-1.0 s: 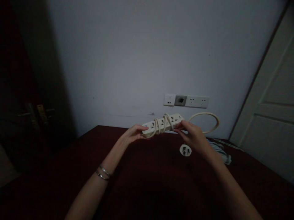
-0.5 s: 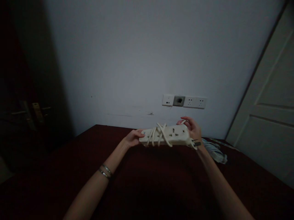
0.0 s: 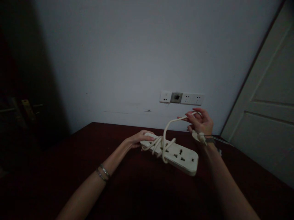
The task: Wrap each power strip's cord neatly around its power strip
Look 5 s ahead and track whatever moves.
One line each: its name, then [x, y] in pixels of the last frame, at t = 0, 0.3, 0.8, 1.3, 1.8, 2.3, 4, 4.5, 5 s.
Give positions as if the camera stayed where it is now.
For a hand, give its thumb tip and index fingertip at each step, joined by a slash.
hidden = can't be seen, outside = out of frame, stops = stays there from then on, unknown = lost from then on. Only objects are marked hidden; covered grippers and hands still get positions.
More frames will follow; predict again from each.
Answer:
white power strip with cream cord: [168, 152] [166, 144] [146, 123] [149, 116] [162, 150] [165, 155] [140, 117] [142, 120] [144, 116]
left hand: [154, 141]/[156, 140] [156, 135]/[157, 139] [138, 125]/[139, 126] [137, 118]/[139, 119] [145, 132]/[148, 131] [154, 140]/[156, 140] [130, 115]/[132, 118] [131, 118]/[132, 120] [135, 117]/[136, 119]
right hand: [187, 115]/[193, 110] [211, 111]/[220, 102] [181, 139]/[178, 136] [165, 150]/[168, 138] [175, 114]/[165, 118] [186, 108]/[185, 107] [186, 157]/[204, 176] unknown

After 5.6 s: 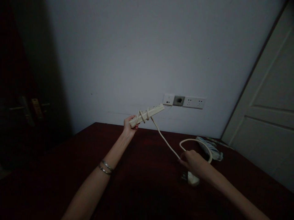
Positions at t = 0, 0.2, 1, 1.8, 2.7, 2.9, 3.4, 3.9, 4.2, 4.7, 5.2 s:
white power strip with cream cord: [147, 115] [151, 121] [165, 150] [172, 156] [168, 147] [164, 139] [145, 118] [140, 112] [141, 122] [156, 125] [160, 135]
left hand: [136, 116]/[136, 118] [139, 119]/[139, 121] [149, 132]/[154, 132] [155, 135]/[160, 135] [153, 133]/[156, 132] [151, 129]/[152, 128] [135, 121]/[135, 122] [129, 116]/[131, 116] [134, 122]/[133, 120] [144, 124]/[146, 118] [153, 126]/[156, 126]
right hand: [178, 162]/[181, 166] [176, 182]/[175, 179] [197, 139]/[197, 139] [184, 147]/[172, 146] [183, 132]/[188, 134] [189, 134]/[195, 134] [169, 165]/[175, 175] [154, 167]/[158, 174] [162, 143]/[158, 139] [173, 127]/[171, 132] [169, 129]/[169, 134]

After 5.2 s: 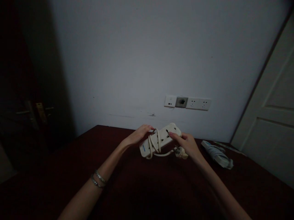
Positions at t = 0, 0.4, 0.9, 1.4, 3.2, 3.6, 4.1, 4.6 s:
white power strip with cream cord: [160, 139] [161, 138] [164, 135] [166, 134] [155, 147] [178, 176] [186, 164] [158, 138]
left hand: [152, 130]/[156, 130] [162, 146]/[156, 127] [161, 143]/[155, 126] [160, 143]/[157, 134] [151, 137]/[149, 142] [170, 155]/[166, 160] [169, 142]/[166, 158] unknown
right hand: [170, 133]/[170, 139] [169, 134]/[170, 140] [172, 135]/[173, 137] [173, 136]/[175, 140] outside [192, 133]/[197, 140] [188, 135]/[192, 143] [162, 165]/[167, 176]

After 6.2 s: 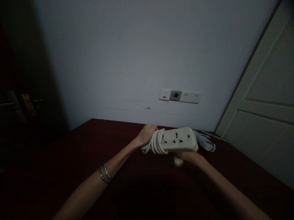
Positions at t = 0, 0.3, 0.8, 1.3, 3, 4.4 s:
white power strip with cream cord: [169, 140] [154, 126] [152, 135] [178, 169] [151, 127] [154, 129]
left hand: [157, 126]/[155, 136] [143, 120]/[145, 127] [143, 124]/[142, 129] [170, 143]/[165, 148] unknown
right hand: [167, 143]/[167, 140] [155, 161]/[154, 152] [166, 161]/[174, 211] [191, 104]/[186, 108] [158, 138]/[156, 131] [171, 120]/[171, 118]

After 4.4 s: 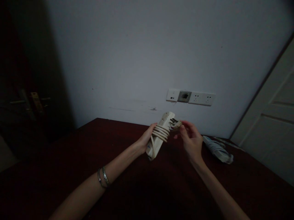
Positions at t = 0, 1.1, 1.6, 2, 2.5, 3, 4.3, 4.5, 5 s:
white power strip with cream cord: [160, 134] [161, 135] [156, 135] [157, 137] [159, 140] [160, 136] stops
left hand: [158, 124]/[165, 130] [158, 124]/[164, 130] [155, 125]/[159, 133] [161, 134]/[162, 135] [162, 134]/[163, 140] [162, 130]/[164, 137] [162, 129]/[163, 136] [161, 132]/[164, 137] [159, 134]/[164, 135]
right hand: [180, 126]/[180, 123] [174, 130]/[174, 118] [169, 134]/[167, 123] [171, 136]/[168, 124] [169, 135]/[167, 121] [173, 133]/[176, 121] [174, 138]/[169, 127] [173, 139]/[167, 127] [172, 138]/[167, 127]

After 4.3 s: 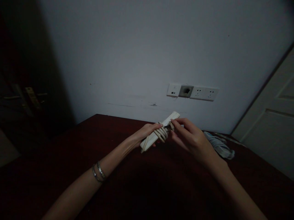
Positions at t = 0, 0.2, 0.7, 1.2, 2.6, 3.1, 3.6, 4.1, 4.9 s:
white power strip with cream cord: [160, 131] [159, 132] [160, 132] [159, 129] [158, 118] [160, 120] [160, 130] [160, 131] [160, 133]
left hand: [162, 125]/[163, 132] [161, 127]/[163, 133] [159, 129]/[164, 131] [161, 126]/[162, 127] [162, 128]/[155, 112] [165, 128]/[158, 115] [163, 128]/[165, 125] [164, 128]/[165, 123] [165, 128]/[167, 127]
right hand: [174, 134]/[169, 122] [173, 135]/[167, 123] [172, 134]/[166, 122] [174, 132]/[169, 119] [170, 130]/[173, 122] [170, 130]/[175, 120] [179, 127]/[175, 115] [174, 129]/[170, 115] [173, 129]/[169, 119]

